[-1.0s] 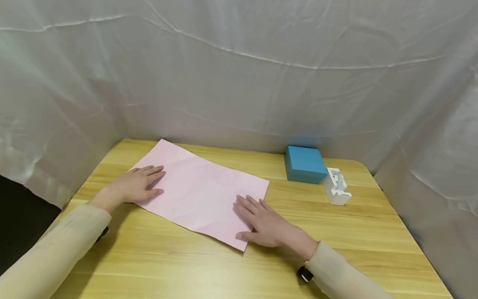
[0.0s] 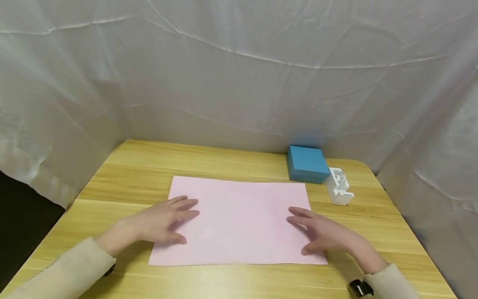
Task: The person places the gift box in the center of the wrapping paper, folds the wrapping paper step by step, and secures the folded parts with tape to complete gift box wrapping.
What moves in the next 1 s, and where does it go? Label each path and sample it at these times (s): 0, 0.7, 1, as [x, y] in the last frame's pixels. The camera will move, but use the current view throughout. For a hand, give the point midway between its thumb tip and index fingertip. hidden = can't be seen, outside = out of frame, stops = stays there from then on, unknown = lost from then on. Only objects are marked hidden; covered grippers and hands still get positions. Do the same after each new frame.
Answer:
left hand: [193, 226] [190, 221] [193, 216]
right hand: [295, 235] [303, 236] [304, 222]

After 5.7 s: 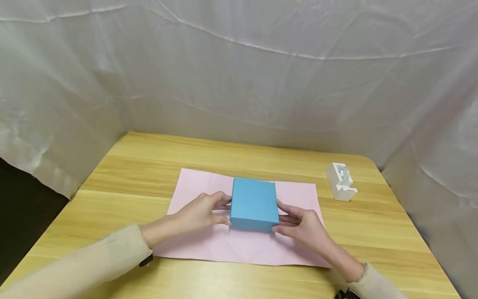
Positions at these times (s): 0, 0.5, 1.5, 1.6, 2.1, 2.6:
left hand: [233, 214] [233, 218] [212, 194] [216, 196] [238, 219] [237, 220]
right hand: [276, 215] [276, 216] [276, 211] [278, 209] [306, 199] [319, 210]

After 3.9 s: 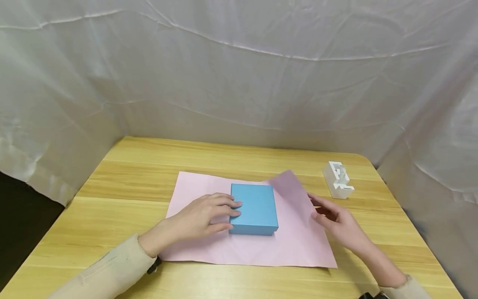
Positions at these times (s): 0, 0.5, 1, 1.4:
right hand: [310, 203] [287, 195] [273, 201] [268, 199]

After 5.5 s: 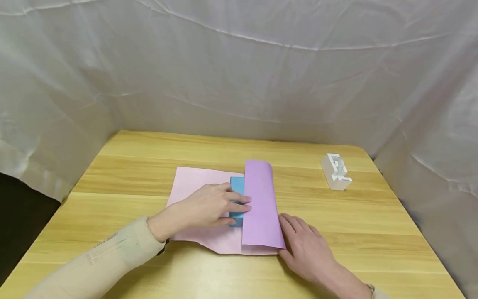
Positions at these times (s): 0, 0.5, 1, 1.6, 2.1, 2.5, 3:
left hand: [244, 216] [243, 216] [242, 217] [237, 218] [249, 195] stops
right hand: [281, 231] [276, 229] [267, 206] unknown

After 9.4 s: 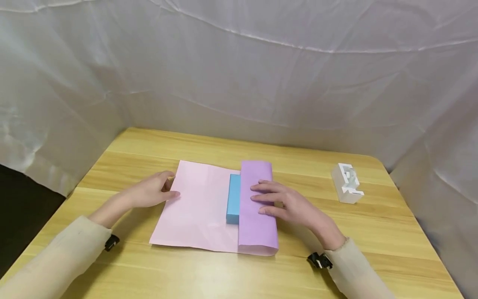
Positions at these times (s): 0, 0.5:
left hand: [179, 185] [192, 163]

